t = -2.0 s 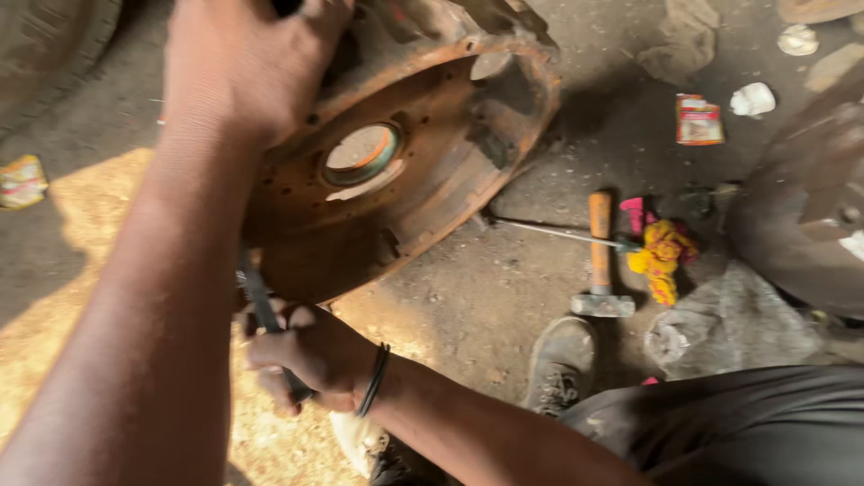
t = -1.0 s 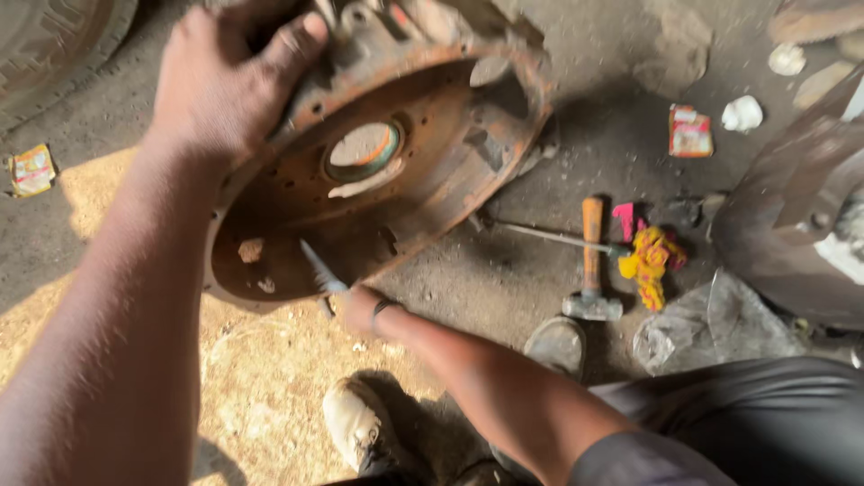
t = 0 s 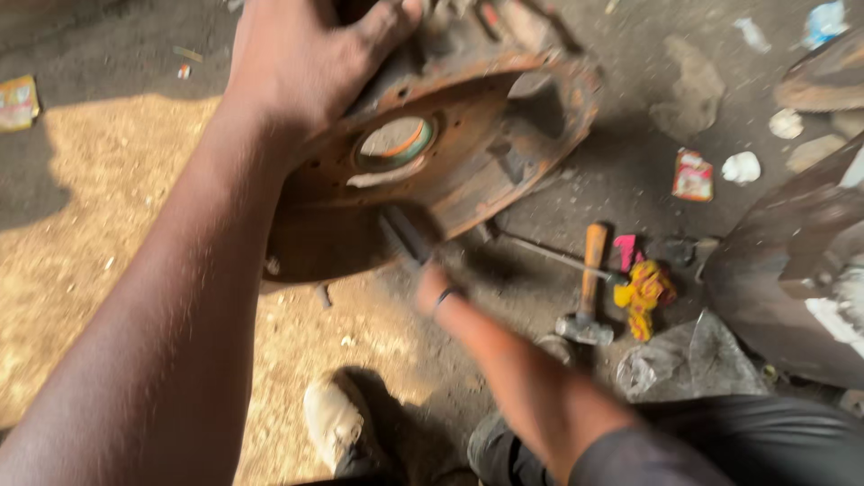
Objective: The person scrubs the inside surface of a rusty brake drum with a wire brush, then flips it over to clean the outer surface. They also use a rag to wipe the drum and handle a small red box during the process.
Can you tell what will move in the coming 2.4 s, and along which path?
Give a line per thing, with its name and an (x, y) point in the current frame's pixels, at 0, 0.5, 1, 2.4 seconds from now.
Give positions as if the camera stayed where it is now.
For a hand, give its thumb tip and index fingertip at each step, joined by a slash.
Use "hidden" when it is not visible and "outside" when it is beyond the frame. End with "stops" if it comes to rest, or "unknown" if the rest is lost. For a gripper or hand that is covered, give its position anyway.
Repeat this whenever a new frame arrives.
black wire brush: (409, 243) (408, 253) (445, 267) (462, 252)
left hand: (418, 16)/(383, 8) (412, 8)/outside outside outside
right hand: (416, 270)/(420, 278) (407, 286)/(414, 289) (448, 304)/(464, 294) (479, 275)/(486, 267)

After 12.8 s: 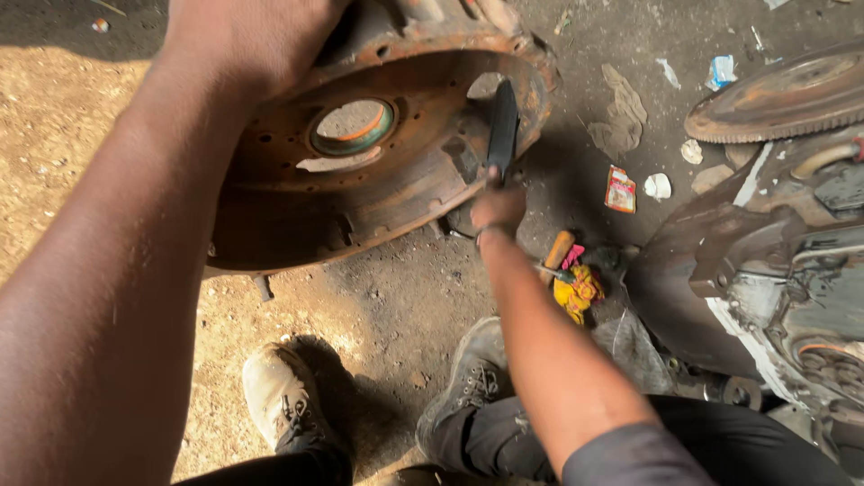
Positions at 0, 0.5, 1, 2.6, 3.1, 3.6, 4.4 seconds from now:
rusty brake drum: hidden (365, 130) (368, 134) (376, 122) (370, 132) (378, 111) (374, 107)
black wire brush: (502, 139) (495, 142) (488, 138) (485, 136) (419, 243) (458, 135) (476, 126)
right hand: (494, 182)/(492, 194) (483, 179)/(480, 189) (484, 172)/(491, 184) (474, 156)/(454, 175) (412, 250)/(397, 261) (440, 163)/(420, 173) (465, 143)/(452, 170)

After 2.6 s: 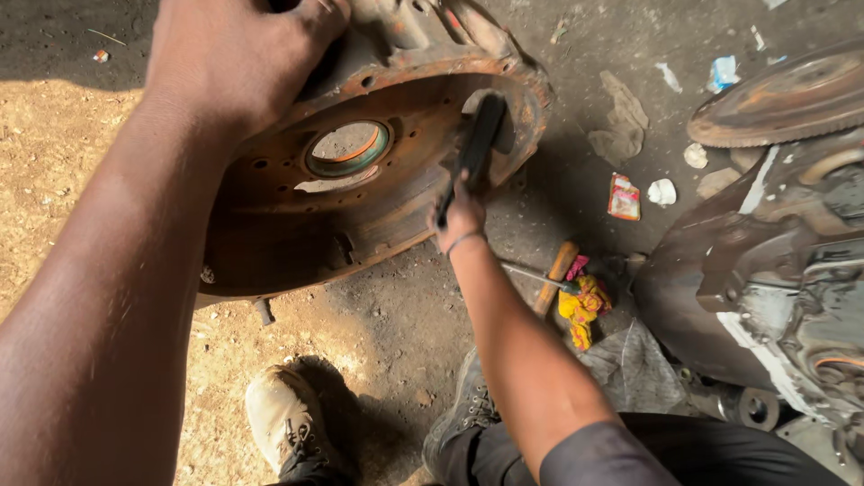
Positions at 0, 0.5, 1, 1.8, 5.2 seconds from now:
black wire brush: (475, 149) (413, 257) (448, 146) (466, 137) (444, 204)
left hand: (335, 11)/outside (333, 11)/outside (338, 7)/(316, 8) outside unknown
right hand: (465, 169)/(446, 188) (407, 264)/(392, 275) (431, 175)/(412, 187) (456, 155)/(443, 183) (458, 230)/(461, 248)

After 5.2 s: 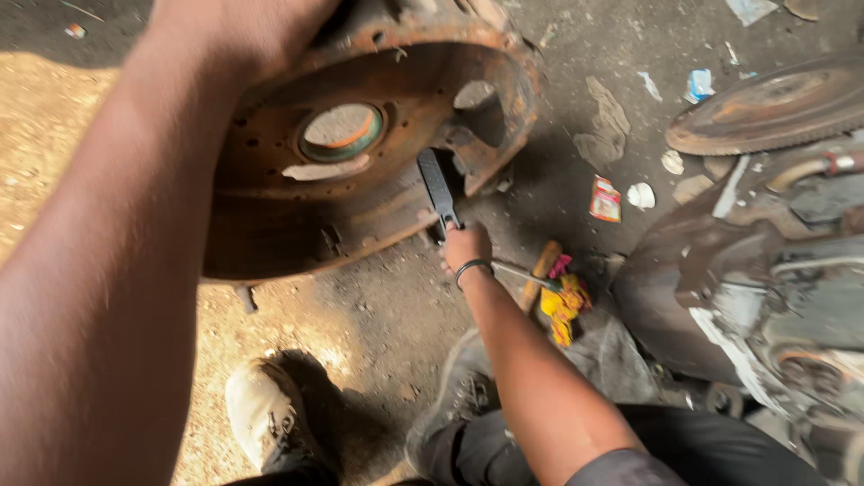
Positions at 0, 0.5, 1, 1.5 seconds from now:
black wire brush: (439, 196) (442, 196) (445, 209) (429, 264)
right hand: (452, 223)/(454, 240) (450, 231)/(442, 247) (447, 238)/(435, 259) (436, 299)/(432, 310)

